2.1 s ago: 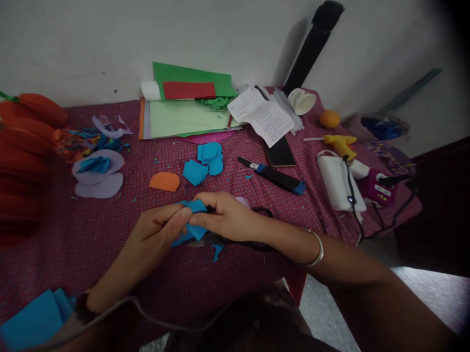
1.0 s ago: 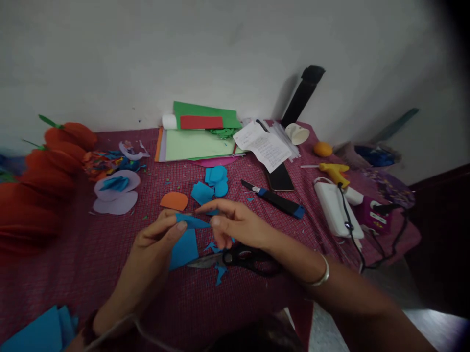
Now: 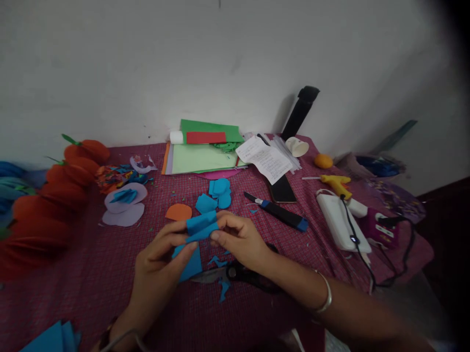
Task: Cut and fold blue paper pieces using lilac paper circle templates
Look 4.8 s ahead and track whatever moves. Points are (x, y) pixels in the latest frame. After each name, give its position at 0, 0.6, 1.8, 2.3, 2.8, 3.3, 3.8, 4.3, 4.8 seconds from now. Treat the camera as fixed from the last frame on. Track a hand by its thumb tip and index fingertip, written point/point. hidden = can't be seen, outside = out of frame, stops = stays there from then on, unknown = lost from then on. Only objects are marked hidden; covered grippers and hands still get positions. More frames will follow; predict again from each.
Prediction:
blue paper piece: (201, 228) (202, 229) (203, 232) (202, 234) (205, 237) (204, 241) (198, 250) (198, 236) (197, 240)
left hand: (194, 243)/(193, 249) (196, 239)/(194, 245) (196, 238)/(192, 228) (202, 241)/(204, 227) (202, 239)/(207, 231) (201, 242)/(201, 251) (199, 244)/(192, 250) (199, 241)/(196, 253) (188, 235)/(188, 259)
right hand: (210, 234)/(214, 240) (211, 232)/(218, 238) (212, 232)/(224, 238) (210, 235)/(222, 241) (209, 235)/(221, 241) (208, 238)/(213, 231) (201, 253)/(213, 256) (205, 241)/(216, 248) (203, 243)/(214, 251)

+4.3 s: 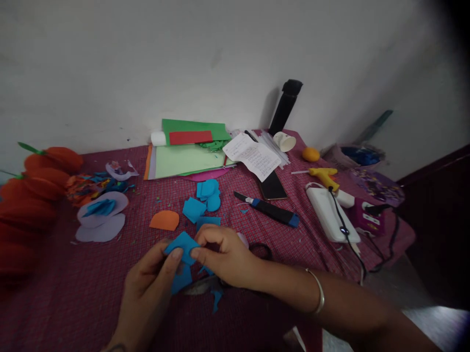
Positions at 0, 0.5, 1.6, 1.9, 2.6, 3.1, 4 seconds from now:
blue paper piece: (183, 247) (182, 252) (197, 253) (186, 260) (193, 246) (199, 240) (202, 240)
left hand: (184, 253)/(182, 266) (172, 247)/(173, 274) (203, 267)/(200, 285) (174, 247)/(172, 278) (170, 290)/(192, 260) (162, 264)/(176, 244) (170, 274)/(176, 264)
right hand: (190, 252)/(203, 259) (189, 255)/(201, 262) (195, 245)/(201, 249) (189, 255)/(198, 256) (200, 272)/(199, 278) (208, 248)/(200, 236) (196, 265)/(185, 261)

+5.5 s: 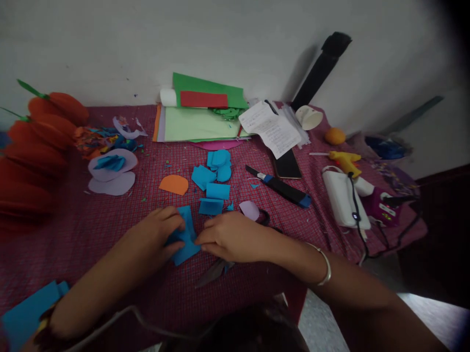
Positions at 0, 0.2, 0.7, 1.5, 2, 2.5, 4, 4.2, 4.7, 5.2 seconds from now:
blue paper piece: (184, 236) (185, 233) (186, 234) (225, 200) (207, 194) (208, 196) (205, 200) (203, 202) stops
left hand: (179, 239)/(180, 243) (182, 245)/(183, 236) (170, 240)/(170, 248) (207, 217)/(202, 185) (203, 205)/(204, 214) (197, 203)/(195, 210) (204, 202)/(206, 206) (204, 203)/(205, 208) (205, 207)/(202, 218) (200, 207)/(199, 217)
right hand: (206, 244)/(202, 248) (210, 234)/(205, 239) (215, 248)/(221, 253) (213, 204)/(208, 195) (213, 207)/(211, 200) (215, 199)/(224, 203) (214, 202)/(224, 208) (212, 205)/(223, 211) (210, 209)/(212, 199) (211, 206)/(219, 215)

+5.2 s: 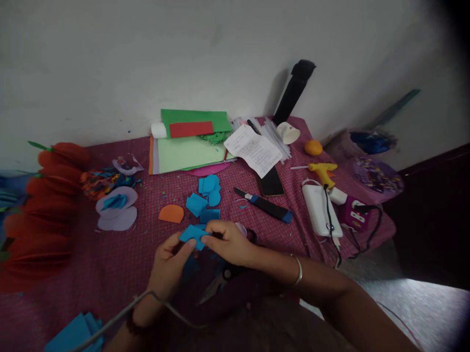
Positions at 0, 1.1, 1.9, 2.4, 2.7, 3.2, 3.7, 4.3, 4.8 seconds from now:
blue paper piece: (194, 236) (203, 298) (208, 216) stops
blue paper piece: hidden (178, 262) (178, 262) (181, 256) (179, 262) (204, 241) (199, 242) (202, 240) (200, 243)
left hand: (193, 240)/(193, 247) (177, 304)/(184, 323) (170, 248)/(178, 239) (180, 279)/(188, 266) (170, 270)/(173, 269) (201, 259)/(207, 256) (196, 239)/(194, 246) (198, 238)/(196, 250) (193, 237)/(191, 236)
right hand: (201, 239)/(209, 246) (204, 287)/(212, 289) (210, 216)/(204, 206) (203, 260)/(199, 262) (202, 259)/(199, 263) (202, 233)/(202, 239) (202, 238)/(200, 249) (210, 236)/(210, 249) (206, 236)/(207, 249)

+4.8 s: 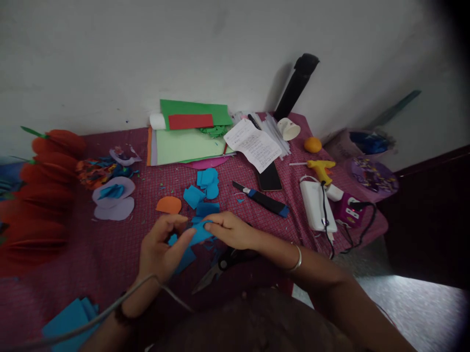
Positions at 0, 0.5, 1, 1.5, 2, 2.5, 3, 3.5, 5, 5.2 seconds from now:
blue paper piece: (197, 233) (198, 232) (202, 230) (203, 230) (200, 228) (222, 201) (225, 204) stops
blue paper piece: hidden hidden hidden hidden hidden (178, 249) (178, 244) (173, 248) (193, 241) (193, 240)
left hand: (190, 227)/(188, 226) (195, 232)/(191, 240) (202, 234)/(195, 248) (202, 234)/(201, 243) (211, 241)/(210, 242) (169, 233)/(166, 248) (178, 268)/(182, 255) (166, 256)/(173, 245) (187, 240)/(188, 248) (187, 241)/(189, 249)
right hand: (203, 226)/(204, 239) (204, 229)/(207, 239) (202, 229)/(211, 234) (201, 228)/(210, 232) (202, 227)/(212, 229) (224, 199)/(225, 201) (227, 191)/(221, 188) (196, 234)/(191, 242) (202, 234)/(203, 243) (199, 235)/(201, 242)

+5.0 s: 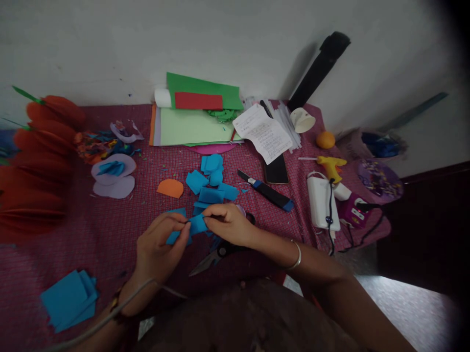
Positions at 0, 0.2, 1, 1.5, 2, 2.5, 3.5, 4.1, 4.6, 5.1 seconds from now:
blue paper piece: (194, 226) (195, 225) (198, 220) (200, 217) (203, 230) (205, 224) (201, 235) (209, 199) (220, 191) (220, 191)
blue paper piece: hidden hidden hidden hidden hidden (182, 223) (182, 223) (178, 227) (190, 224) (169, 244)
left hand: (188, 224)/(188, 232) (188, 225)/(190, 233) (187, 222)/(185, 231) (190, 219)/(186, 228) (198, 219)/(198, 216) (196, 223)/(189, 242) (204, 250)/(190, 274) (171, 246)/(184, 232) (177, 236)/(191, 222) (169, 259)/(172, 245)
right hand: (204, 219)/(205, 229) (201, 220)/(202, 227) (206, 213)/(204, 221) (208, 212)/(205, 219) (202, 224)/(211, 231) (205, 217)/(214, 226) (203, 223)/(210, 231) (211, 211)/(202, 211) (204, 213)/(203, 219) (200, 225)/(192, 226)

